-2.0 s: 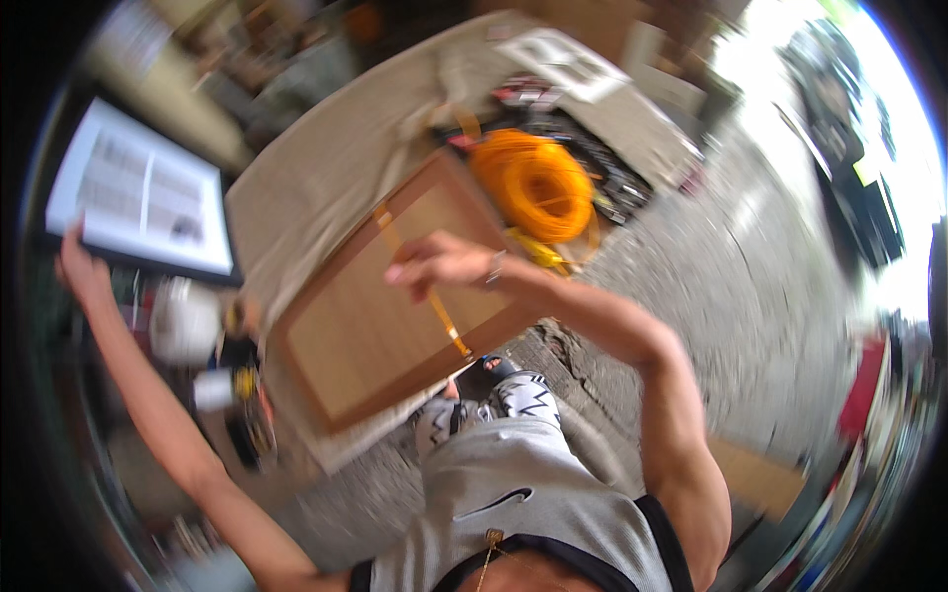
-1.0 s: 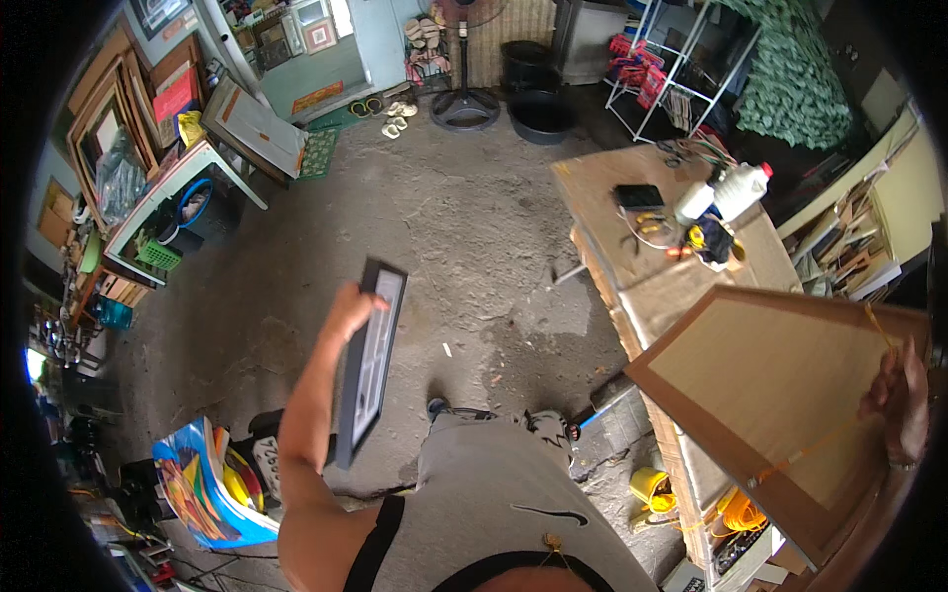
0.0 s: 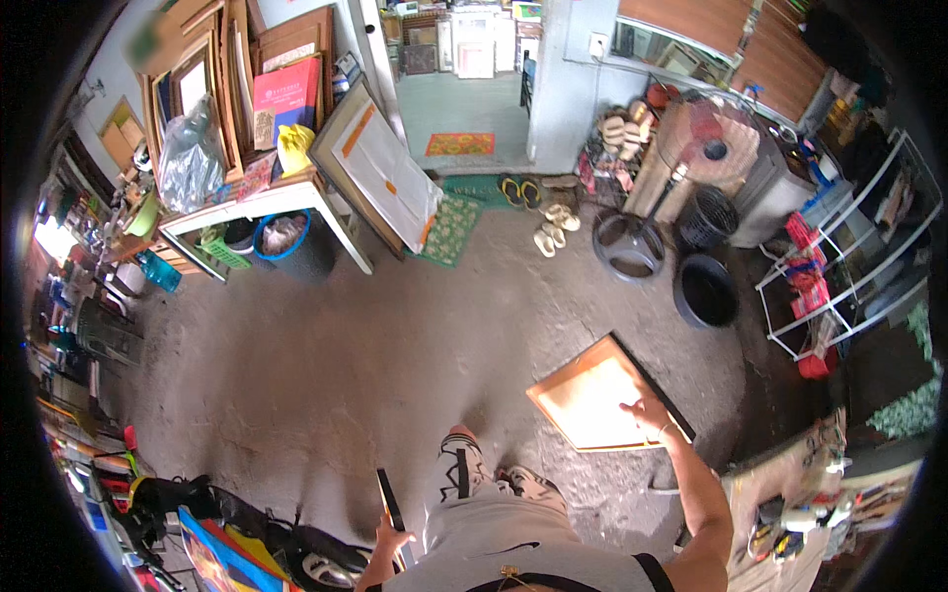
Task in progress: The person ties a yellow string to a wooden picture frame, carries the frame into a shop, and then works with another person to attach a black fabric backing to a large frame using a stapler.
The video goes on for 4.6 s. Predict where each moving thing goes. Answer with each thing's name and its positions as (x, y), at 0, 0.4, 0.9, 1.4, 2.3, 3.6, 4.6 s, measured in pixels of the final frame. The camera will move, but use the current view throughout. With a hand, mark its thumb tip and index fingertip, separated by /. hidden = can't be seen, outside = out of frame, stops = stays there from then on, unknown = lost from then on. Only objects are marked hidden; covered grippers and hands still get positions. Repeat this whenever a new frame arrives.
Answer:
small black picture frame: (393, 511) (389, 400) (402, 210) (416, 169) (417, 118) (377, 83) (356, 82)
wooden picture frame with yellow string: (607, 400) (592, 337) (580, 254) (542, 168) (493, 90) (418, 37) (336, 70)
left hand: (414, 536)/(389, 514) (412, 421)/(390, 408) (417, 233)/(394, 221) (424, 178)/(411, 177) (425, 121)/(417, 122) (395, 78)/(380, 86) (371, 70)/(368, 74)
right hand: (618, 408)/(632, 421) (583, 340)/(601, 353) (584, 239)/(587, 270) (562, 159)/(558, 178) (499, 86)/(502, 92) (419, 28)/(420, 36) (339, 59)/(338, 68)

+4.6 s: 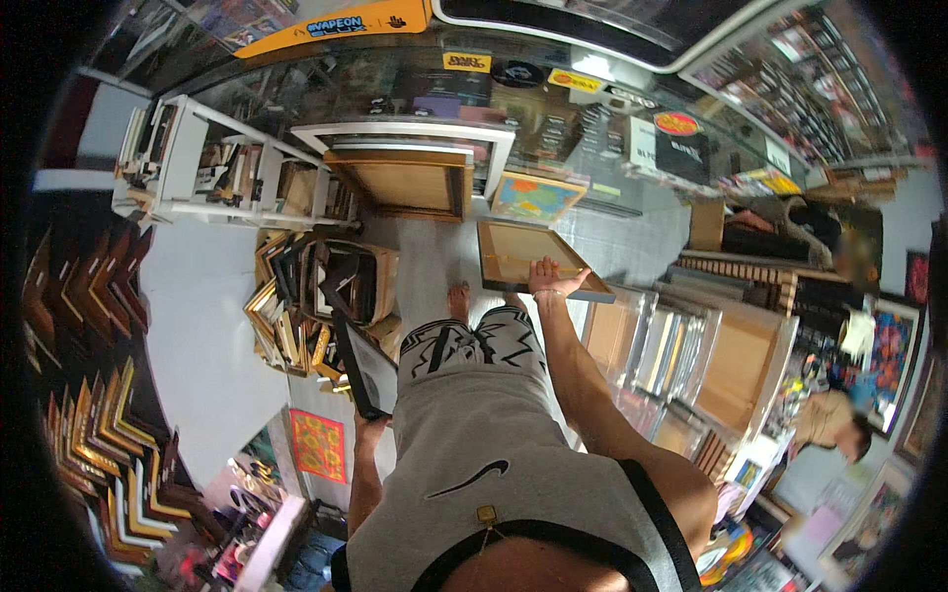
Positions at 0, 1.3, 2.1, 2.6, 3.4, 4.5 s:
small black picture frame: (366, 366) (436, 378) (501, 286) (507, 245) (525, 221) (525, 219)
wooden picture frame with yellow string: (536, 260) (548, 184) (537, 188) stops
left hand: (386, 414)/(378, 400) (467, 422)/(448, 405) (532, 347)/(512, 306) (542, 395)/(510, 396) (570, 421)/(561, 421) (563, 428)/(560, 424)
right hand: (592, 267)/(554, 260) (534, 181)/(539, 173) (518, 288)/(522, 275) (535, 256)/(531, 240) (553, 221)/(543, 203) (558, 227)/(562, 220)

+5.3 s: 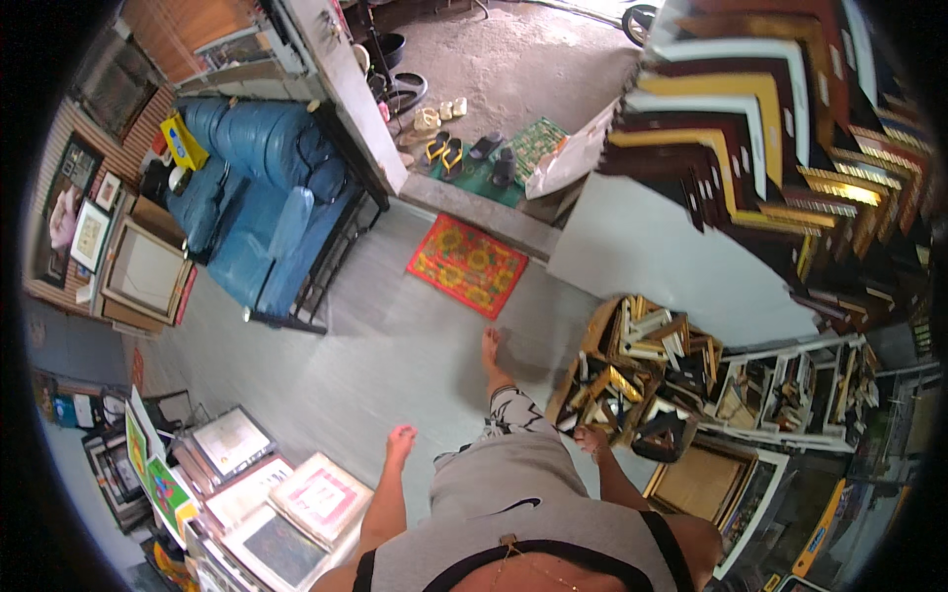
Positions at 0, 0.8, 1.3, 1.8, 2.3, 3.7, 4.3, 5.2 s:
left hand: (417, 433)/(413, 430) (427, 130)/(424, 132) (380, 120)/(367, 130) (378, 109)/(366, 119) (456, 84)/(450, 89) (427, 102)/(423, 113) (455, 69)/(450, 78) (502, 8)/(495, 13)
right hand: (578, 426)/(572, 430) (555, 223)/(558, 232) (567, 213)/(568, 223) (568, 201)/(568, 211) (585, 173)/(587, 184) outside outside outside

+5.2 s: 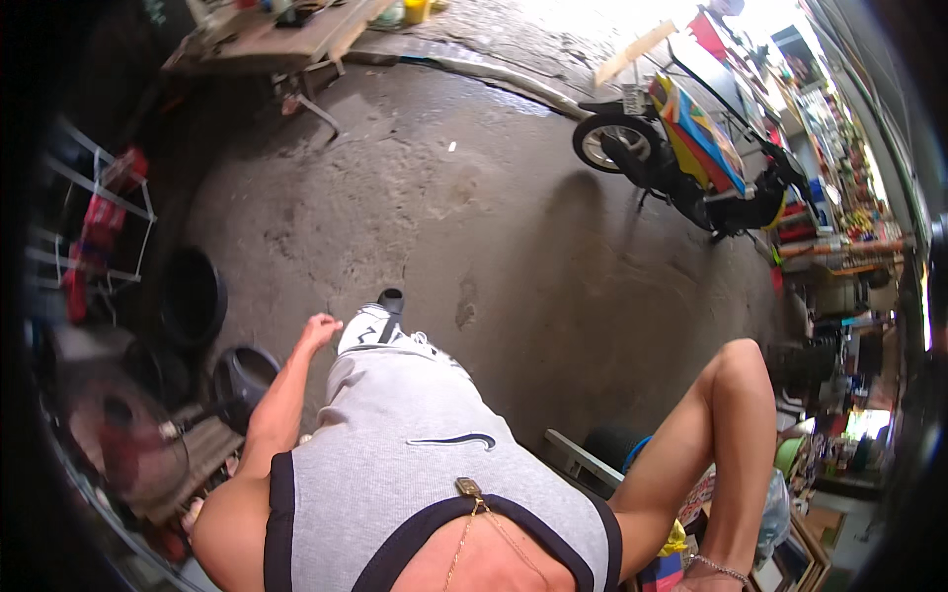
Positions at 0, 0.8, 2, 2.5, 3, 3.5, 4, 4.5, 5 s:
left hand: (345, 325)/(334, 323) (399, 134)/(392, 138) (531, 5)/(528, 6) outside outside outside (678, 9)/(675, 10) (698, 14)/(695, 14) (705, 15)/(700, 17)

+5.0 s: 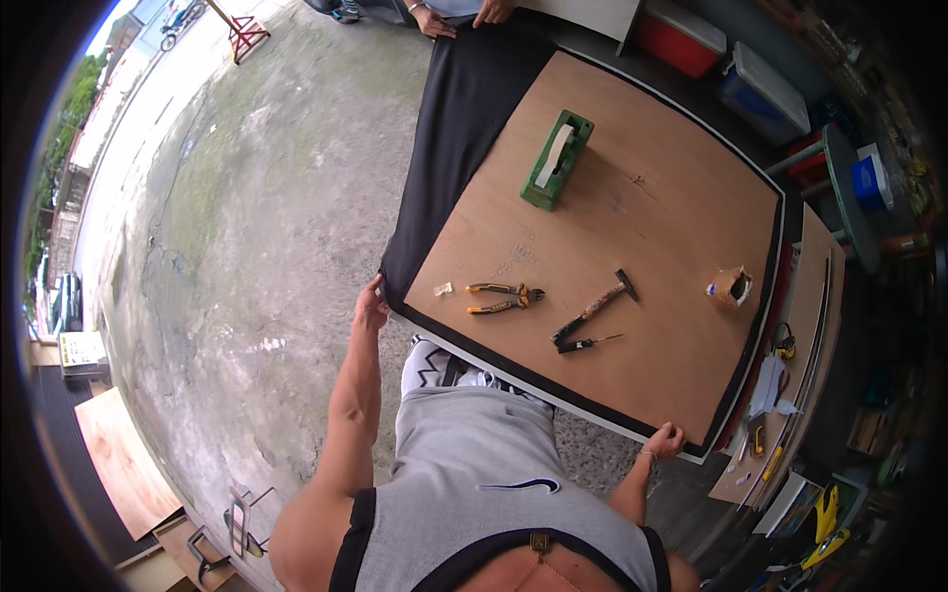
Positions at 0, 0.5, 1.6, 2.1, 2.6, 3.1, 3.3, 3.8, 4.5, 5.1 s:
black fabric backing: (452, 145) (445, 157) (422, 158) (385, 155) (401, 147) (411, 156) (411, 155) (421, 139) (420, 127) (419, 140)
left hand: (382, 275)/(385, 280) (367, 256)/(375, 249) (350, 248)/(358, 244) (320, 231)/(332, 226) (329, 224)/(357, 226) (385, 187)/(395, 192) (389, 184)/(396, 190) (391, 195)/(391, 201) (383, 186)/(387, 201) (393, 190)/(402, 200)
right hand: (670, 423)/(672, 429) (443, 315)/(448, 314) (372, 277)/(378, 276) (351, 236)/(355, 226) (347, 231)/(348, 218) (343, 222)/(352, 222) (339, 221)/(349, 225) (336, 225)/(338, 229) (325, 220)/(334, 217) (324, 208)/(328, 206)

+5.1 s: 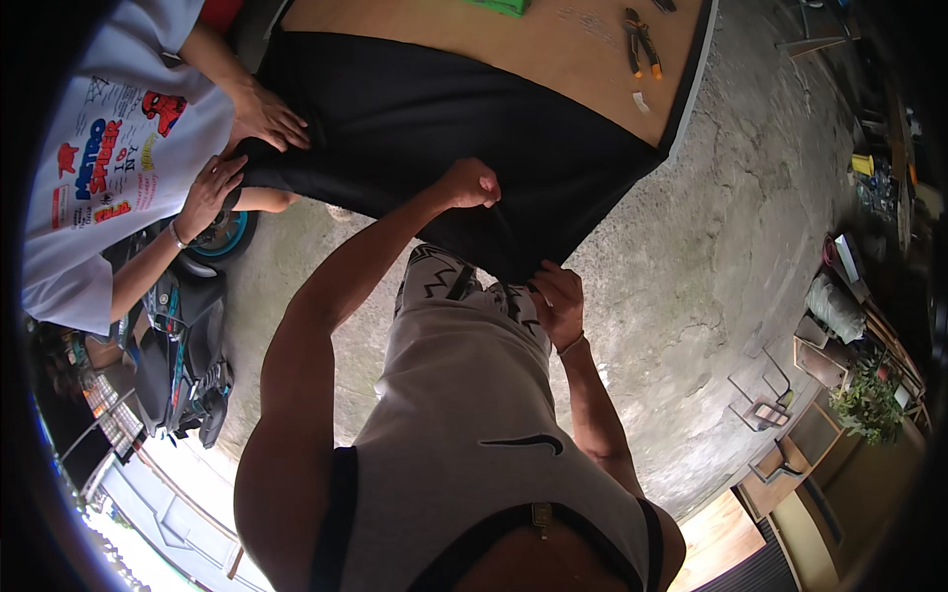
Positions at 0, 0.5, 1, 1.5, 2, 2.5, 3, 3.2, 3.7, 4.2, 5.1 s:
black fabric backing: (452, 136) (455, 126) (460, 115) (453, 118) (462, 119) (463, 121) (459, 117) (458, 116) (453, 117) (456, 116) (462, 117)
left hand: (487, 204)/(499, 192) (482, 205)/(498, 198) (512, 217)/(497, 206) (505, 227)/(487, 213) (505, 216)/(489, 213) (499, 212)/(492, 208) (495, 204)/(499, 198) (491, 203)/(502, 199) (485, 218)/(497, 204) (502, 199)/(504, 196) (504, 201)/(523, 194)
right hand: (533, 291)/(534, 282) (563, 258)/(565, 251) (563, 250)/(564, 247) (564, 256)/(556, 259) (565, 255)/(558, 254) (569, 249)/(568, 246) (560, 249)/(559, 237) (562, 242)/(564, 233) (561, 236)/(560, 228) (569, 226)/(564, 225) (576, 240)/(581, 231)

